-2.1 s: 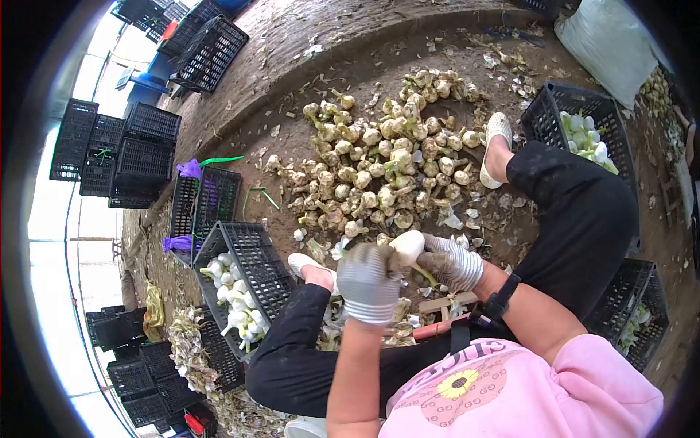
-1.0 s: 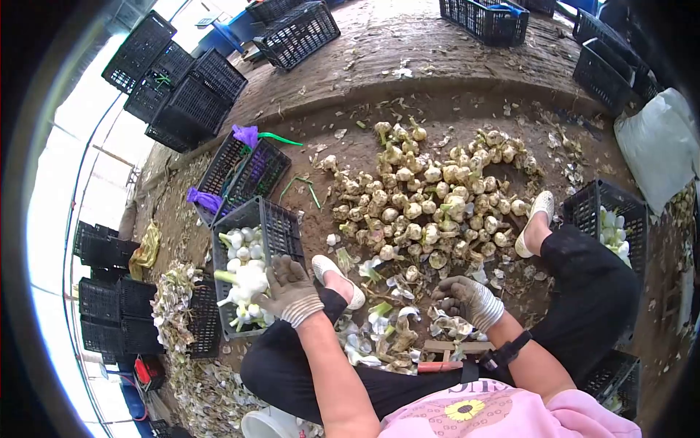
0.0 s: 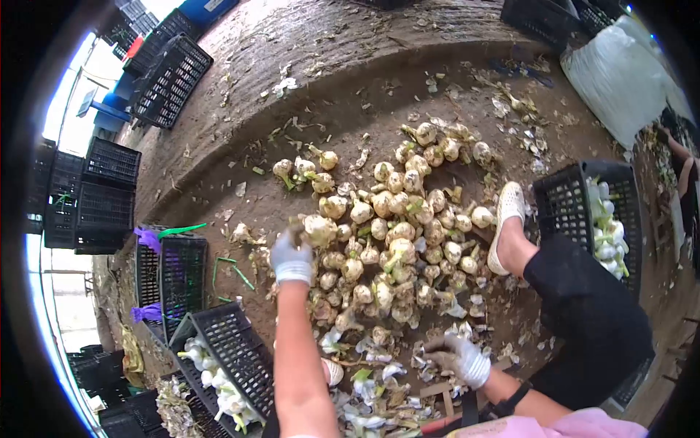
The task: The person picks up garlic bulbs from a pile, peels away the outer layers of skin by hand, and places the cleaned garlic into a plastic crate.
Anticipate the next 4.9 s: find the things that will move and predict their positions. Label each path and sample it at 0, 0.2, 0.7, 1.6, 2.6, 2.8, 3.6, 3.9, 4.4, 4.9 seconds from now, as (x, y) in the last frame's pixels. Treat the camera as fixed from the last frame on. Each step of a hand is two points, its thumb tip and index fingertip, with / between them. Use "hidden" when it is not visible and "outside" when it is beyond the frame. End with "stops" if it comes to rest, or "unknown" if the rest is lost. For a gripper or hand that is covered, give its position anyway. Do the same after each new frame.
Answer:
garlic bulb: (318, 230) (397, 332) (430, 420) (436, 431) (418, 436) (423, 435) outside (442, 426) (439, 429) (424, 407)
left hand: (306, 238)/(301, 228) (388, 338)/(376, 328) (446, 419)/(410, 410) (438, 436)/(450, 424) outside/(413, 421) outside/(419, 422) outside/(375, 430) outside/(406, 428) (415, 427)/(413, 424) outside
right hand: (432, 356)/(428, 348) (429, 378)/(429, 354) (447, 415)/(436, 399) (456, 421)/(436, 413) (446, 417)/(440, 407) (453, 418)/(444, 408) (483, 354)/(468, 335) outside/(432, 407) outside/(434, 415) (446, 420)/(432, 398)

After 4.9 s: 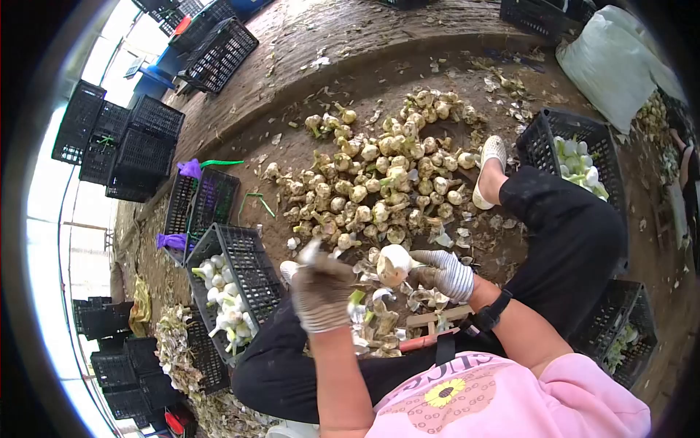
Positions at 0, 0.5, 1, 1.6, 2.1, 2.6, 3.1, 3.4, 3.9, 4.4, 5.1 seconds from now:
garlic bulb: (394, 264) (394, 247) (400, 274) (202, 304) hidden hidden hidden hidden hidden hidden hidden
garlic bulb: hidden hidden hidden hidden hidden hidden hidden hidden (428, 108) (402, 241) (385, 282)
garlic bulb: (313, 123) (313, 123) (313, 123) (313, 123) (313, 123) (313, 119) (331, 121) hidden hidden hidden hidden
garlic bulb: (330, 123) (330, 123) (330, 123) (330, 123) (330, 123) (330, 123) (348, 128) hidden hidden hidden hidden
garlic bulb: (343, 132) (343, 132) (343, 132) (343, 132) (343, 132) (343, 132) (350, 151) hidden hidden hidden hidden
left hand: (307, 262)/(316, 258) (350, 244)/(345, 241) (380, 289)/(366, 276) (244, 293)/(261, 276) (321, 189)/(313, 189) (317, 112)/(303, 111) (352, 127)/(344, 117) (375, 138)/(364, 135) (427, 113)/(424, 101) (411, 255)/(397, 218) (392, 292)/(392, 264)
right hand: (413, 279)/(402, 260) (411, 265)/(404, 246) (417, 270)/(394, 278) (403, 273)/(392, 269) (414, 246)/(405, 247) (433, 239)/(430, 242) (434, 210)/(427, 213) (443, 224)/(435, 222) (437, 236)/(434, 229) (419, 236)/(414, 239) (393, 264)/(390, 262)

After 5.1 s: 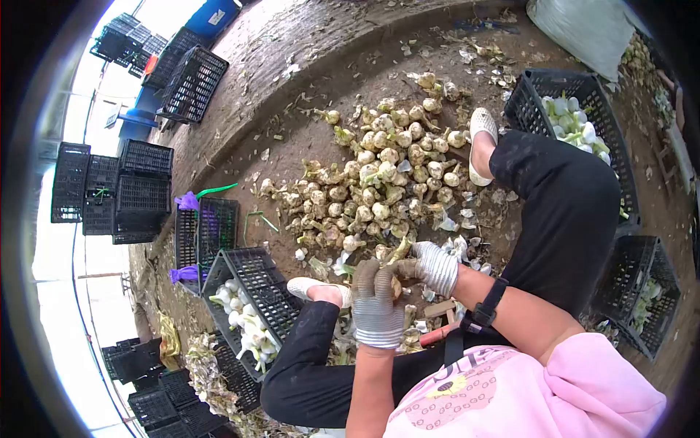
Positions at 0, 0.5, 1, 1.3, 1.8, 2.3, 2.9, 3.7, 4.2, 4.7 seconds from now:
garlic bulb: (387, 285) (387, 271) (358, 291) (398, 261) (389, 284) (402, 268) (409, 264) (404, 265) (399, 307) (305, 315)
left hand: (397, 293)/(389, 266) (391, 285)/(369, 258) (326, 305)/(342, 262) (388, 297)/(366, 272) (367, 283)/(365, 281) (324, 280)/(326, 274) (390, 276)/(386, 272) (347, 318)/(338, 305) (306, 345)/(315, 340) (322, 314)/(281, 297)
right hand: (392, 265)/(389, 263) (408, 269)/(396, 262) (408, 278)/(399, 255) (405, 281)/(391, 256) (407, 296)/(390, 273) (406, 292)/(388, 261) (408, 294)/(404, 255) (423, 271)/(395, 273) (417, 303)/(393, 302) (392, 288)/(386, 284)

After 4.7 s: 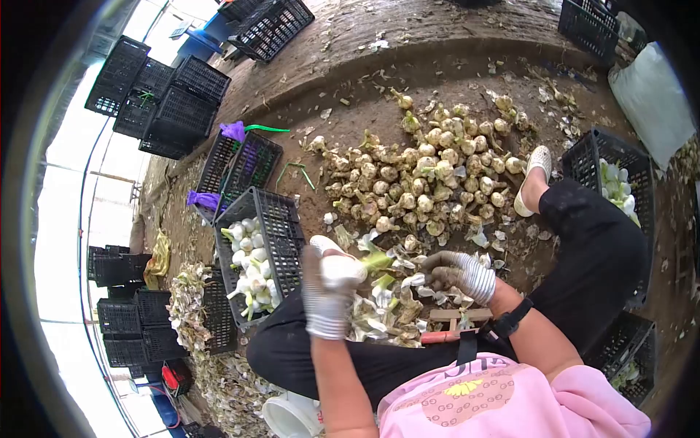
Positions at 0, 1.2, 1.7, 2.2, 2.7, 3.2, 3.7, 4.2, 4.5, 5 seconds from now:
garlic bulb: hidden (390, 229) (451, 265) (442, 262) (406, 260) (446, 263) (448, 262) (452, 265) (454, 256) (455, 256)
left hand: (359, 276)/(324, 246) (397, 234)/(387, 220) (458, 276)/(446, 242) (443, 266)/(436, 241) (378, 257)/(394, 232) (431, 268)/(431, 261) (438, 270)/(434, 263) (400, 255)/(400, 249) (411, 274)/(409, 260) (441, 261)/(440, 256)
right hand: (433, 274)/(425, 269) (441, 241)/(441, 230) (463, 242)/(456, 244) (466, 254)/(458, 248) (446, 296)/(439, 267) (445, 276)/(442, 256) (449, 275)/(444, 257) (461, 284)/(446, 251) (468, 269)/(446, 244) (452, 275)/(449, 245)

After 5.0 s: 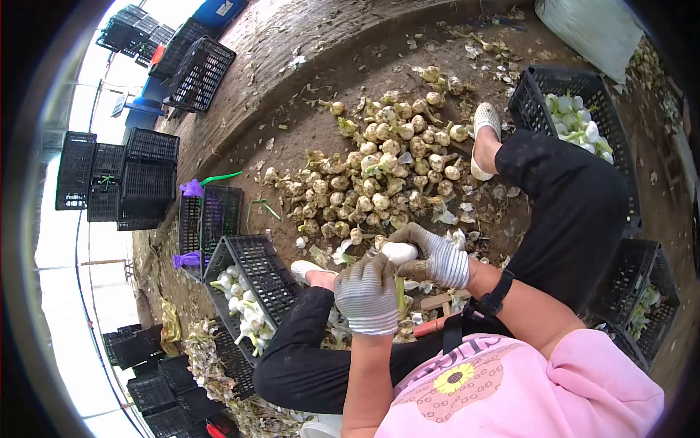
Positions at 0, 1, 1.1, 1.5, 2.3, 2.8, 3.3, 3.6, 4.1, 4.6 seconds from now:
garlic bulb: (397, 254) (426, 188) (492, 127) hidden hidden hidden hidden hidden hidden hidden
garlic bulb: hidden hidden hidden hidden (351, 179) (378, 226) (379, 273) (387, 270) (367, 281) (378, 266)
left hand: (384, 263)/(380, 259) (387, 279)/(392, 272) (397, 271)/(399, 264) (374, 257)/(368, 252) (340, 193)/(333, 193) (373, 231)/(366, 230) (405, 283)/(362, 259) (402, 280)/(371, 259) (370, 282)/(358, 262) (372, 266)/(362, 250)
right hand: (397, 275)/(391, 244) (438, 204)/(426, 203) (496, 162)/(480, 155) (405, 249)/(392, 239) (400, 220)/(398, 215) (388, 243)/(388, 218) (386, 258)/(382, 246) (392, 252)/(386, 248) (390, 279)/(381, 270) (392, 268)/(385, 259)

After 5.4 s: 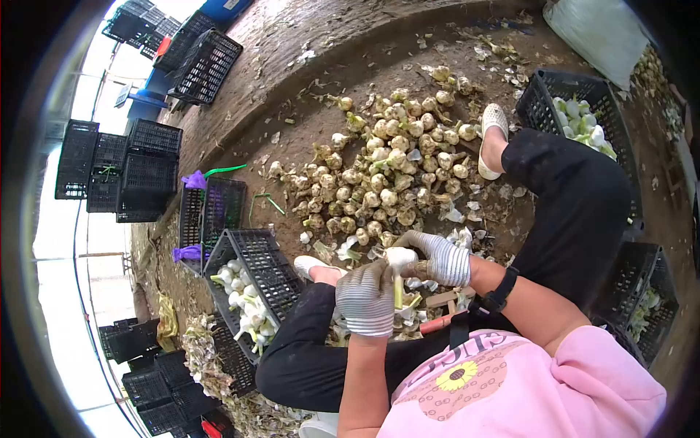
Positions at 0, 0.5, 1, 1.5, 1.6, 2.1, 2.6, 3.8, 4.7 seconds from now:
garlic bulb: (399, 260) (398, 261) (389, 264) (385, 266) (388, 263) (390, 262) (218, 301) hidden hidden
garlic bulb: hidden hidden hidden hidden hidden hidden hidden (357, 208) (401, 254)
left hand: (385, 271)/(381, 263) (362, 269)/(360, 264) (396, 298)/(355, 260) (394, 286)/(367, 264) (388, 282)/(372, 263) (401, 285)/(358, 258) (247, 283)/(257, 273) (343, 206)/(343, 206) (418, 263)/(388, 242)
right hand: (401, 272)/(395, 251) (406, 275)/(392, 253) (401, 269)/(392, 270) (401, 266)/(390, 273) (406, 265)/(392, 271) (407, 266)/(392, 269) (399, 253)/(390, 257) (394, 227)/(396, 212) (416, 234)/(408, 232)

